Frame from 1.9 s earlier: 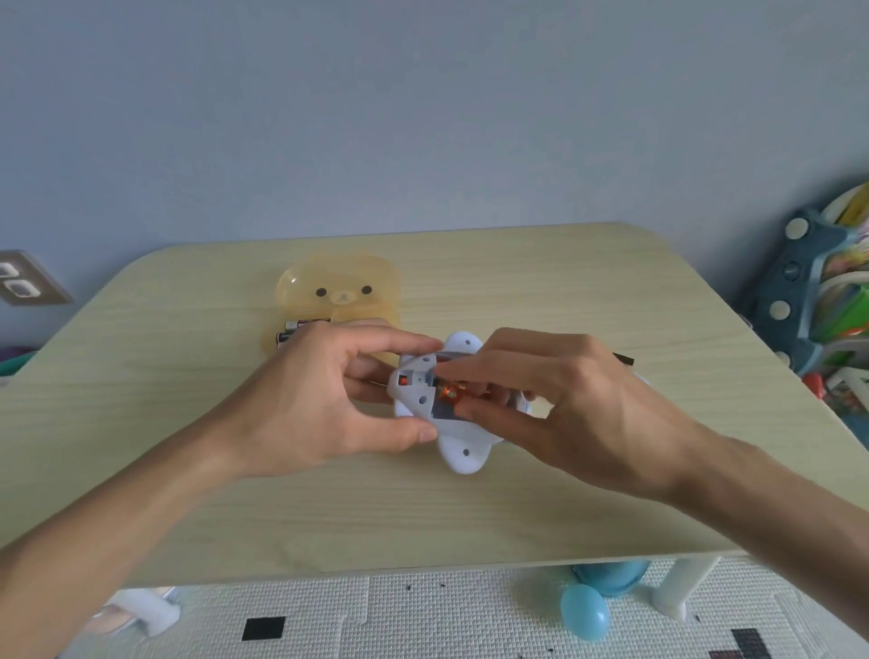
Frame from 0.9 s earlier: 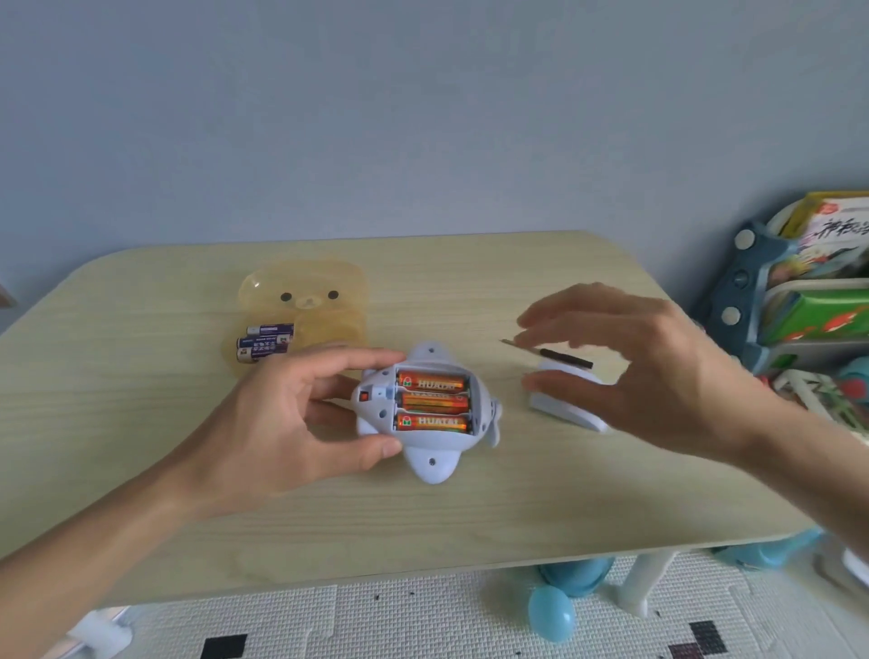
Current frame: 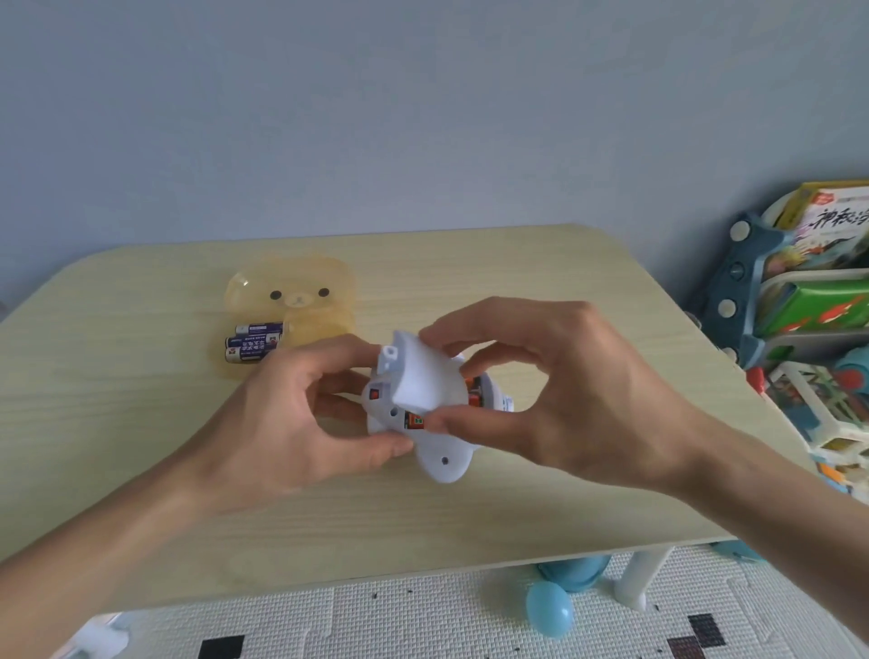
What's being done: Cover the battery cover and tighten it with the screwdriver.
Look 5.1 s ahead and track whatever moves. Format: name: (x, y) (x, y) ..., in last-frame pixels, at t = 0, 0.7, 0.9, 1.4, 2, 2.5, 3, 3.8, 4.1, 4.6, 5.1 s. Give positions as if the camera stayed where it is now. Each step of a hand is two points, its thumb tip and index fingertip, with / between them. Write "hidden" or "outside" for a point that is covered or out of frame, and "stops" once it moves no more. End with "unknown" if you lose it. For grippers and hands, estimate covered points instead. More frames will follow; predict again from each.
pale blue toy airplane: (434, 414) (433, 413) (432, 415) (445, 410) (446, 415) (441, 410) (438, 411) (438, 410) (439, 411) (443, 414) (449, 388)
pale blue battery cover: (426, 376) (445, 390) (443, 400) (460, 399) (463, 402) (460, 404) (459, 406) (460, 405) (460, 405) (465, 407) (466, 377)
small black screwdriver: (570, 357) (570, 357) (570, 357) (570, 357) (527, 326) (489, 373) (463, 366) (475, 367) (478, 377) (476, 366) (525, 336)
left hand: (408, 442)/(412, 378) (397, 373)/(414, 357) (395, 383)/(411, 360) (412, 446)/(425, 357) (415, 446)/(410, 349) (417, 447)/(412, 346) (416, 441)/(415, 333) (417, 444)/(412, 340) (418, 442)/(410, 339) (421, 447)/(416, 342) (425, 421)/(411, 322)
right hand: (436, 415)/(427, 340) (453, 433)/(449, 359) (451, 438)/(446, 372) (522, 366)/(521, 316) (559, 337)/(553, 334) (526, 377)/(509, 370) (485, 357)/(480, 359) (480, 339)/(498, 372) (493, 378)/(499, 384) (487, 368)/(491, 375) (527, 331)/(548, 359)

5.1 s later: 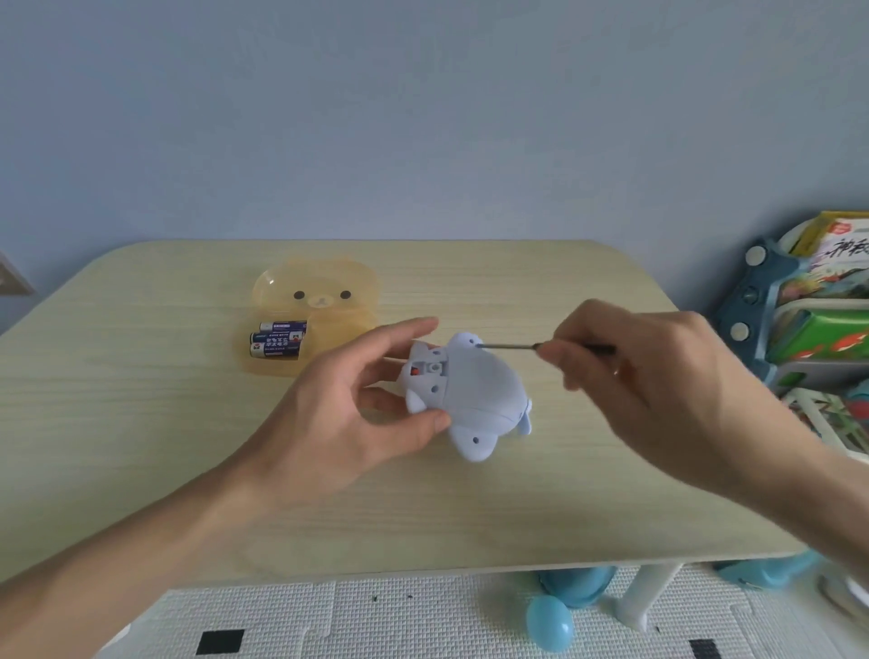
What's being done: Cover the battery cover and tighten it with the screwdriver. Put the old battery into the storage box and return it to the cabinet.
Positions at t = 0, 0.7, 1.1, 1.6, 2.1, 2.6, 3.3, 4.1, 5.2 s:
pale blue toy airplane: (468, 393) (480, 321) (484, 331) stops
pale blue battery cover: (483, 383) (492, 312) stops
small black screwdriver: (543, 347) (575, 400) (566, 400) (566, 400) (566, 400) (566, 400) (566, 400) (576, 402) hidden
yellow bear-face storage box: (312, 315) (312, 315) (312, 315) (312, 315) (295, 309) (271, 327) (283, 334) (436, 409) hidden
left hand: (441, 425)/(432, 327) (457, 328)/(446, 276) (415, 294)/(409, 242) (249, 258)/(267, 268) (255, 285)/(260, 260) (248, 317)/(252, 305) (299, 371)/(303, 305) (436, 465)/(437, 360) unknown
right hand: (548, 341)/(566, 370) (592, 410)/(586, 408) (595, 386)/(583, 368) (372, 241)/(373, 237) (374, 250)/(377, 272) (333, 316)/(348, 286) (333, 349)/(344, 292) (592, 423)/(584, 394) unknown

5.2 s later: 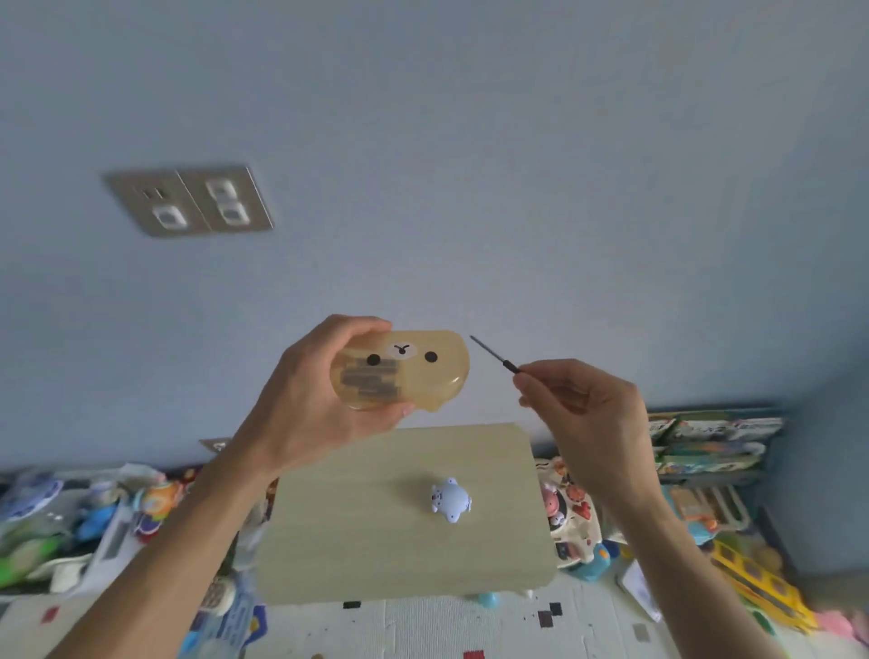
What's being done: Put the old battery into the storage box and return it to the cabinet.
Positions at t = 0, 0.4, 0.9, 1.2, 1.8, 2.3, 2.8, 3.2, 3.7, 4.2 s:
small black screwdriver: (505, 363) (594, 204) hidden hidden hidden hidden hidden hidden hidden outside
yellow bear-face storage box: (401, 370) (414, 245) outside hidden hidden hidden hidden hidden outside outside
left hand: (403, 414)/(390, 333) (422, 315)/(399, 151) outside unknown
right hand: (526, 382)/(524, 378) (645, 233)/(637, 224) unknown

